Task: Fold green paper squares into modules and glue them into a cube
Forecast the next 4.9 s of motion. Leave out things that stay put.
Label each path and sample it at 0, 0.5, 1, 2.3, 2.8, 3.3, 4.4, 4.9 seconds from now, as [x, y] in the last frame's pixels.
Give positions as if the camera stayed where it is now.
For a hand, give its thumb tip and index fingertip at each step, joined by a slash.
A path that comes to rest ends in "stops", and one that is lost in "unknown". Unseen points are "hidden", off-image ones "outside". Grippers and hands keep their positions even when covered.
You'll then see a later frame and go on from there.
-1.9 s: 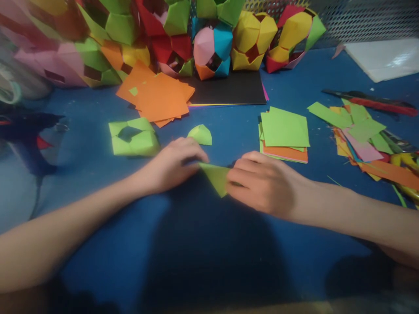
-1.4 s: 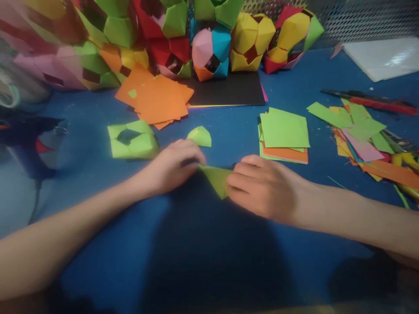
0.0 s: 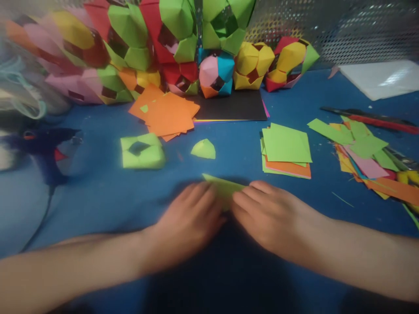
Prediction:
left hand: [221, 219]/[218, 211] [226, 221]/[222, 202] [222, 210]/[219, 202] [219, 205]/[219, 195] [220, 205]/[219, 196] [220, 206]/[219, 196] [221, 206]/[222, 197] [224, 207]/[221, 208]
right hand: [241, 210]/[246, 221] [240, 197]/[230, 196] [239, 200]/[227, 192] [239, 193]/[240, 197] [238, 199]/[239, 205] [239, 204]/[238, 206] [239, 212]/[240, 213] [240, 211]/[247, 217]

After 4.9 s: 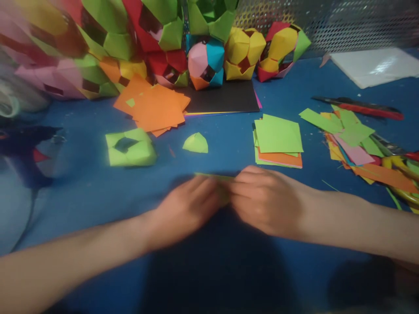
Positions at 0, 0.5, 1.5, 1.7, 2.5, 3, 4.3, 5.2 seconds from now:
green paper square: [222, 188] [222, 189] [230, 183] [224, 183] [216, 166] [213, 173] [203, 171] [215, 175]
left hand: [218, 201]/[215, 202] [212, 200]/[217, 197] [206, 188]/[218, 167] [209, 190]/[220, 172] [194, 171]/[199, 168] [199, 164]/[199, 167] [194, 160]/[196, 154] [202, 164]/[208, 165]
right hand: [234, 204]/[241, 209] [232, 194]/[238, 201] [253, 194]/[258, 202] [245, 191]/[243, 193] [225, 165]/[216, 145] [220, 171]/[213, 153] [217, 165]/[222, 168] [222, 159]/[220, 165]

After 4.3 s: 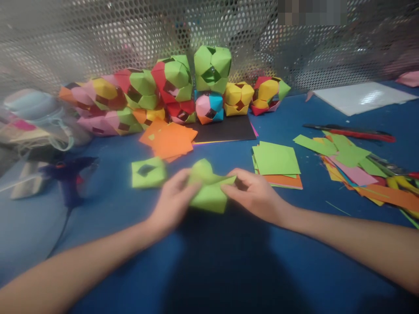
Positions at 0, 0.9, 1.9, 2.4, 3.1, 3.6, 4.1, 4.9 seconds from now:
green paper square: [210, 192] [220, 195] [218, 195] [218, 198] [219, 205] [213, 211] [213, 206] [211, 191]
left hand: [202, 181]/[203, 177] [209, 185]/[214, 186] [208, 185]/[214, 184] [211, 186]/[213, 195] [216, 190]/[218, 195] [214, 185]/[216, 194] [212, 189]/[210, 190] [204, 181]/[202, 180]
right hand: [222, 186]/[227, 189] [226, 181]/[225, 186] [224, 185]/[225, 189] [222, 187]/[222, 193] [220, 191]/[225, 200] [218, 198]/[226, 204] [221, 189]/[223, 197] [223, 182]/[225, 186]

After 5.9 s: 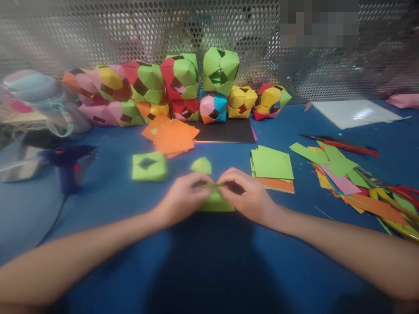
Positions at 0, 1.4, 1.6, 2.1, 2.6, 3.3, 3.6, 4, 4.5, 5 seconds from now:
left hand: [209, 189]/[213, 190] [210, 191]/[217, 199] [210, 193]/[218, 198] [206, 198]/[217, 195] [211, 196]/[217, 193] [214, 193]/[220, 190] [214, 189]/[219, 192] [208, 182]/[216, 184] [212, 186]/[217, 189] [210, 183]/[215, 188]
right hand: [222, 187]/[220, 191] [227, 197]/[212, 200] [223, 199]/[213, 201] [219, 192]/[220, 196] [218, 194]/[220, 195] [218, 189]/[223, 193] [219, 189]/[223, 194] [220, 186]/[223, 190] stops

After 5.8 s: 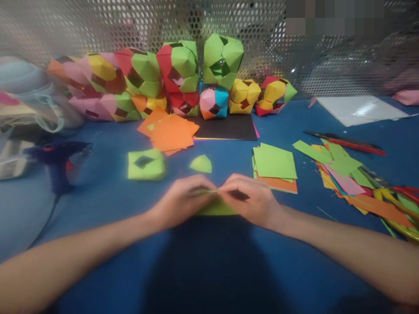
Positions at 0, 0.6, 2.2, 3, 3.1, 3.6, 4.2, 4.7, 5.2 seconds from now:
green paper square: [217, 206] [217, 210] [215, 215] [215, 208] [216, 208] [216, 213] [216, 210] [218, 204] [212, 196]
left hand: [214, 194]/[215, 196] [214, 199]/[216, 203] [214, 204]/[218, 205] [214, 195]/[218, 200] [213, 195]/[217, 201] [210, 201]/[216, 206] [210, 203]/[218, 207] [213, 193]/[220, 198] [207, 186]/[212, 192]
right hand: [223, 193]/[219, 200] [221, 198]/[221, 205] [221, 203]/[222, 209] [222, 197]/[221, 202] [223, 198]/[222, 202] [222, 201]/[221, 205] [224, 200]/[218, 204] [223, 194]/[220, 195] [217, 184]/[217, 190]

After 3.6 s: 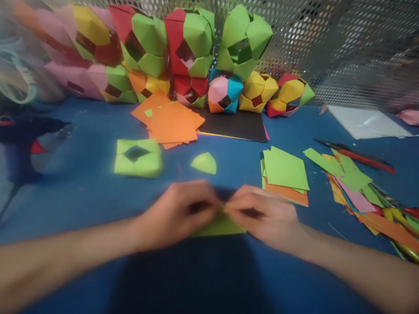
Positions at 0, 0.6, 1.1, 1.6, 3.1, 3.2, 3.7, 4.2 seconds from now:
green paper square: [221, 224] [221, 221] [224, 213] [216, 202] [214, 211] [214, 213] [210, 213] [212, 216]
left hand: [214, 209]/[221, 215] [215, 211]/[223, 216] [219, 200]/[226, 206] [211, 190]/[215, 197] [204, 202]/[200, 202] [203, 205]/[200, 203] [205, 198]/[202, 201] [207, 201]/[206, 203]
right hand: [229, 210]/[228, 215] [232, 210]/[224, 213] [230, 201]/[227, 202] [223, 188]/[222, 195] [220, 198]/[217, 200] [219, 199]/[217, 202] [224, 203]/[216, 201] [217, 200]/[214, 197]

